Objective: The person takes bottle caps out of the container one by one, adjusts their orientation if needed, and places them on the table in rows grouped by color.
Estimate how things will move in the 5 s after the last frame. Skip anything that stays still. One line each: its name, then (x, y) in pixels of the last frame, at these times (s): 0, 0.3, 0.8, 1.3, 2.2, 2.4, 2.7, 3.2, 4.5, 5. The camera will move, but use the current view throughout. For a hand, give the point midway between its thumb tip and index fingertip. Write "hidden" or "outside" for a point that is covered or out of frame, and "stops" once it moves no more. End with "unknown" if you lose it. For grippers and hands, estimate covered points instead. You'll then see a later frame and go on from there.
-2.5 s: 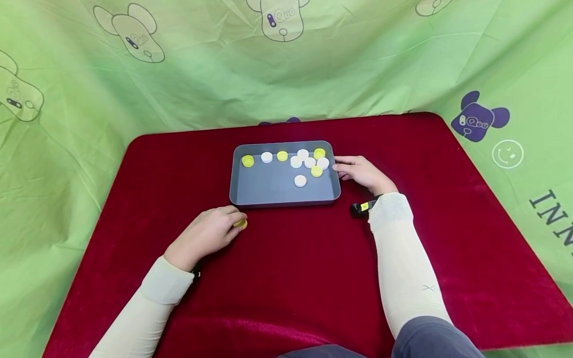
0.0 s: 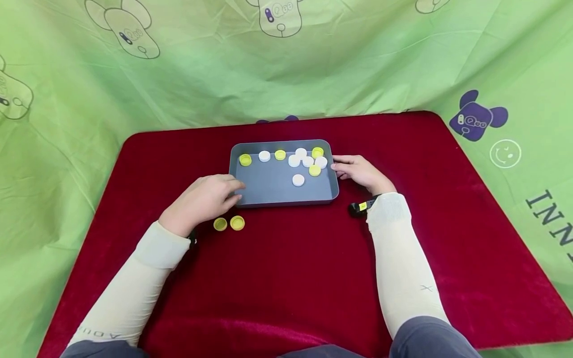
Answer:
left hand: (246, 194) (247, 187) (248, 178) (248, 170) (252, 161) (254, 162) (254, 161) (254, 162) (251, 166) (252, 169)

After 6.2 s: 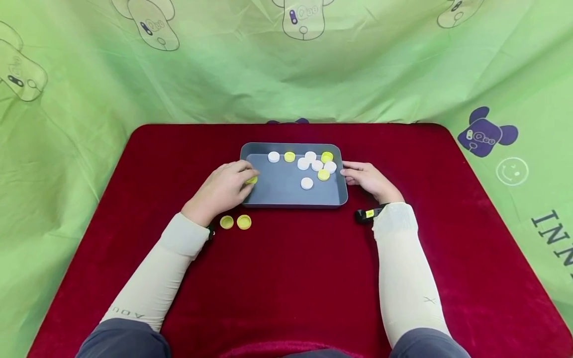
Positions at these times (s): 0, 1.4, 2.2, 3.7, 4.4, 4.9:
yellow bottle cap: (252, 180) (260, 198) (262, 204) (265, 216) (267, 218) (268, 221)
left hand: (260, 179) (269, 199) (271, 208) (270, 221) stops

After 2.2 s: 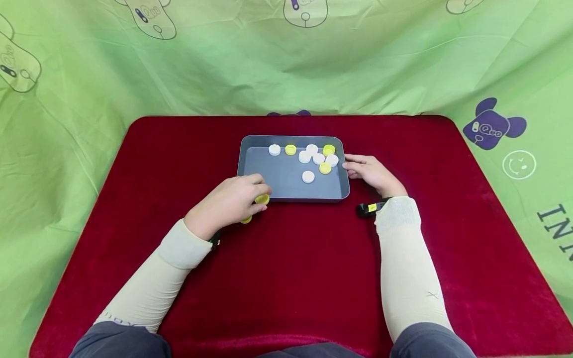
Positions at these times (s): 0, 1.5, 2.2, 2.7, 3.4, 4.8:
yellow bottle cap: (262, 199) (266, 211) (267, 213) (268, 216) (268, 217) hidden
left hand: (272, 202) (270, 216) stops

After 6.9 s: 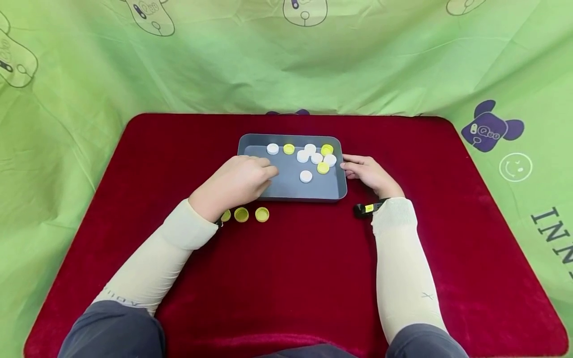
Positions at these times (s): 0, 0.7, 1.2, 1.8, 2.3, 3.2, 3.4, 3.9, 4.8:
left hand: (268, 179) (285, 160) (290, 151) (294, 150) (296, 150) (296, 148) (299, 147) (299, 149) (300, 154)

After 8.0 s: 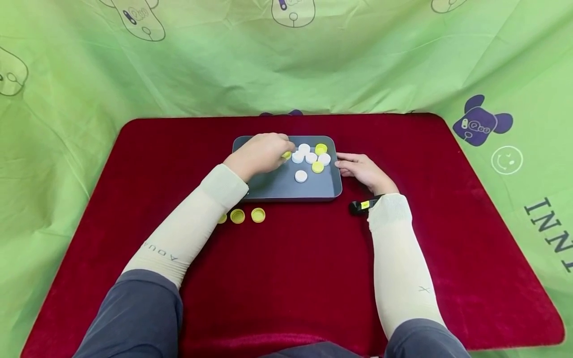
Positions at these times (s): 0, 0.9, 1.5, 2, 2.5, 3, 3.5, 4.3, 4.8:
yellow bottle cap: (286, 155) (283, 157) (281, 169) (279, 178) (278, 186) (275, 191) (274, 198) (275, 202) (276, 206)
left hand: (295, 156) (292, 157) (284, 170) (280, 179) (277, 186) (276, 190) (275, 197) (277, 202) (282, 205)

